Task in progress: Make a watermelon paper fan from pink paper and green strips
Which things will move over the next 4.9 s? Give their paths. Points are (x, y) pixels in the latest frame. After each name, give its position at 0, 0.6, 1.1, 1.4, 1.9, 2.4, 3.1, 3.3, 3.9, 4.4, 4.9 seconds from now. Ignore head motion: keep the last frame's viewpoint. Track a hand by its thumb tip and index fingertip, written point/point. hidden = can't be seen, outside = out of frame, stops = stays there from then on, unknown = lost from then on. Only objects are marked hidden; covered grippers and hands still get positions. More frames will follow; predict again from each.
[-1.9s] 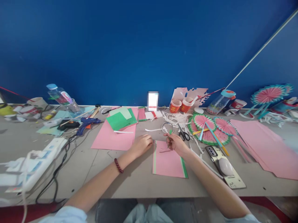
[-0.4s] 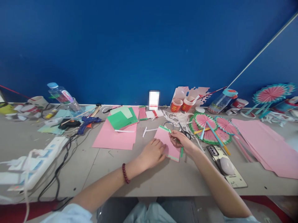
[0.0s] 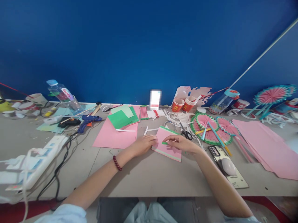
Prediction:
pink paper sheet with green edging: (168, 144) (161, 136) stops
green paper strip: (167, 143) (166, 143) (161, 149) stops
left hand: (150, 143)/(158, 144) (149, 143)/(154, 144) (151, 143)/(154, 144) (152, 144)/(153, 144) (152, 149)/(154, 149) (152, 152)/(155, 151) (151, 153)/(155, 152) (152, 155)/(155, 152) stops
right hand: (167, 143)/(164, 142) (166, 143)/(167, 144) (161, 146)/(162, 148) (160, 147)/(161, 149) (160, 147)/(162, 149) (160, 147)/(161, 149) (160, 147)/(162, 149) (160, 148)/(162, 148) stops

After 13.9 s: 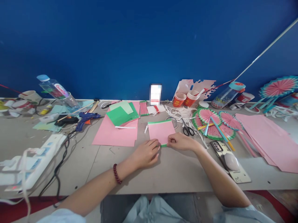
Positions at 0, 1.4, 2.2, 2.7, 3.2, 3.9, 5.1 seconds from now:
pink paper sheet with green edging: (162, 133) (160, 133) (157, 134) (157, 134) (157, 134) (156, 135) (156, 138)
green paper strip: (165, 146) (164, 145) (163, 145) (163, 145) (163, 145) (161, 145) (156, 130)
left hand: (158, 155)/(161, 149) (157, 155)/(161, 148) (158, 156)/(160, 148) (158, 155)/(160, 149) (157, 154)/(160, 149) (154, 148)/(157, 146) (147, 134)/(146, 136)
right hand: (168, 144)/(172, 146) (169, 143)/(175, 144) (169, 142)/(174, 144) (169, 141)/(177, 144) (173, 138)/(180, 142) (176, 136)/(171, 135) (167, 133)/(165, 135)

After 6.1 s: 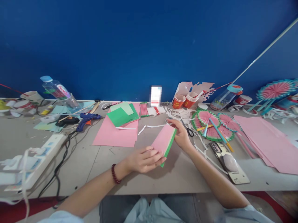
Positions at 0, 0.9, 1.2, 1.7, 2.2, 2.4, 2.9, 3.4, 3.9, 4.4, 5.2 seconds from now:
pink paper sheet with green edging: (163, 142) (158, 147) (169, 154) (156, 165) (155, 166) (155, 167) (154, 168) (154, 168) (154, 168) (154, 168) (153, 171)
green paper strip: (170, 145) (171, 147) (178, 148) (166, 150) (166, 151) (165, 152) (166, 154) (166, 154) (166, 155) (166, 155) (166, 159)
left hand: (156, 162)/(165, 164) (157, 160)/(158, 144) (148, 141)/(150, 133) (153, 141)/(150, 148) (154, 142)/(152, 148) (154, 142)/(151, 148) (153, 143)/(151, 150) (153, 144)/(149, 150) (153, 144)/(150, 150) (153, 143)/(149, 149) (152, 145)/(147, 149)

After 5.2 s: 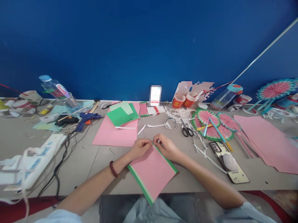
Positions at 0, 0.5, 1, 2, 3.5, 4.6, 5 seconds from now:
pink paper sheet with green edging: (153, 170) (152, 169) (152, 169) (149, 161) (152, 168) stops
green paper strip: (166, 159) (165, 156) (164, 155) (160, 147) (164, 154) (164, 155) (164, 152)
left hand: (151, 144)/(147, 149) (150, 143)/(145, 147) (150, 143)/(146, 147) (146, 136)/(143, 141) (154, 143)/(150, 149) (153, 144)/(150, 150) (153, 143)/(151, 148)

